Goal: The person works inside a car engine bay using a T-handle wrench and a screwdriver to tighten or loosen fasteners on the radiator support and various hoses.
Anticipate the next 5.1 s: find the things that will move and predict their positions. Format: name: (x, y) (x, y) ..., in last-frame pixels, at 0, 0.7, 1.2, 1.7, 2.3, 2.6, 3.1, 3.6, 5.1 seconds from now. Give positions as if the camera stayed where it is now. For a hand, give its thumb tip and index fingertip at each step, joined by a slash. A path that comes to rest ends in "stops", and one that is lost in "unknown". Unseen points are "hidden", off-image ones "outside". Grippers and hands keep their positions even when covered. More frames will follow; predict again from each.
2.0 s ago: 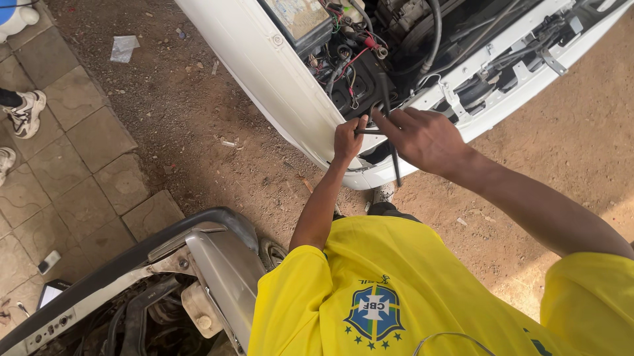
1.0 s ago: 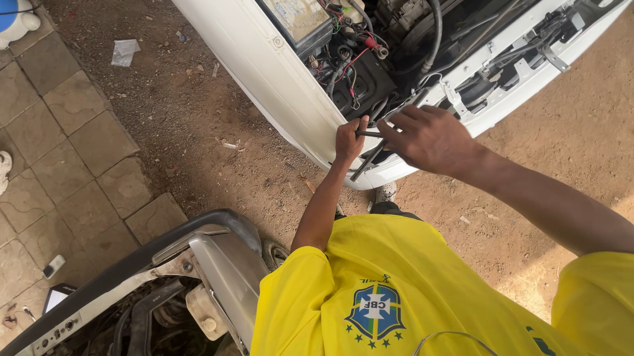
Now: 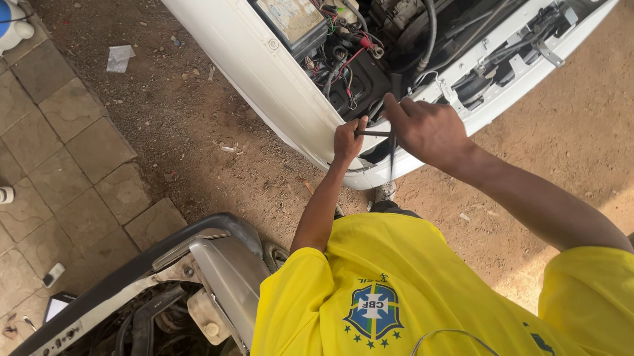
black T-handle wrench: (388, 134) (381, 136) (379, 137) (376, 138) (382, 138) (380, 135) (380, 137) (377, 143) (318, 71)
left hand: (367, 118)/(358, 132) (365, 117)/(357, 133) (364, 117)/(356, 133) (363, 119)/(355, 133) (363, 120)/(354, 135) (362, 122)/(354, 136) (362, 124)/(355, 136) (361, 126)/(352, 139) (300, 43)/(291, 62)
right hand: (396, 128)/(388, 102) (395, 141)/(381, 127) (389, 146)/(376, 124) (400, 146)/(386, 118) (407, 145)/(381, 131) (401, 137)/(381, 113) (406, 152)/(368, 141) (409, 155)/(379, 135) (325, 69)/(307, 53)

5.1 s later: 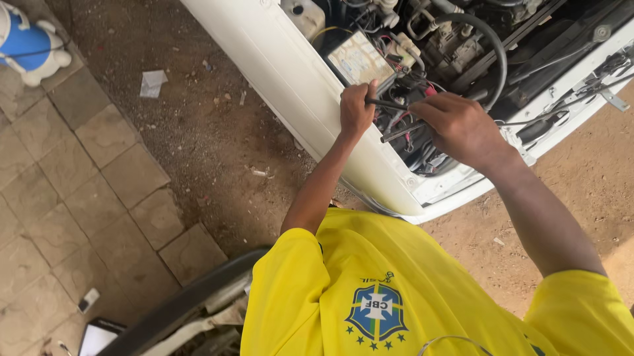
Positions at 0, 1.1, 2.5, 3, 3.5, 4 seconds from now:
black T-handle wrench: (406, 111) (389, 115) (410, 89) (411, 88) (431, 97) (408, 77)
left hand: (377, 80)/(366, 98) (380, 102)/(376, 105) (394, 81)/(375, 91) (397, 78)/(383, 88) (402, 78)/(380, 90) (398, 72)/(377, 84)
right hand: (428, 116)/(412, 103) (412, 133)/(409, 116) (448, 103)/(453, 76) (446, 109)/(463, 93) (469, 120)/(460, 92) unknown

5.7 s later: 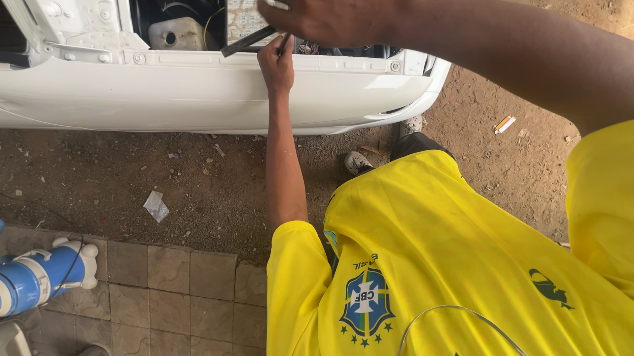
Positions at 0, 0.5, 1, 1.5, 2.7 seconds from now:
black T-handle wrench: (281, 32) (297, 24) (295, 33) (284, 36) (452, 155)
left hand: (291, 36)/(289, 49) (292, 40)/(285, 61) (291, 41)/(289, 61) (287, 42)/(283, 61) (399, 120)/(383, 135)
right hand: (299, 32)/(273, 11) (304, 21)/(281, 8) (315, 23)/(280, 19) (317, 25)/(281, 25) (467, 168)/(461, 158)

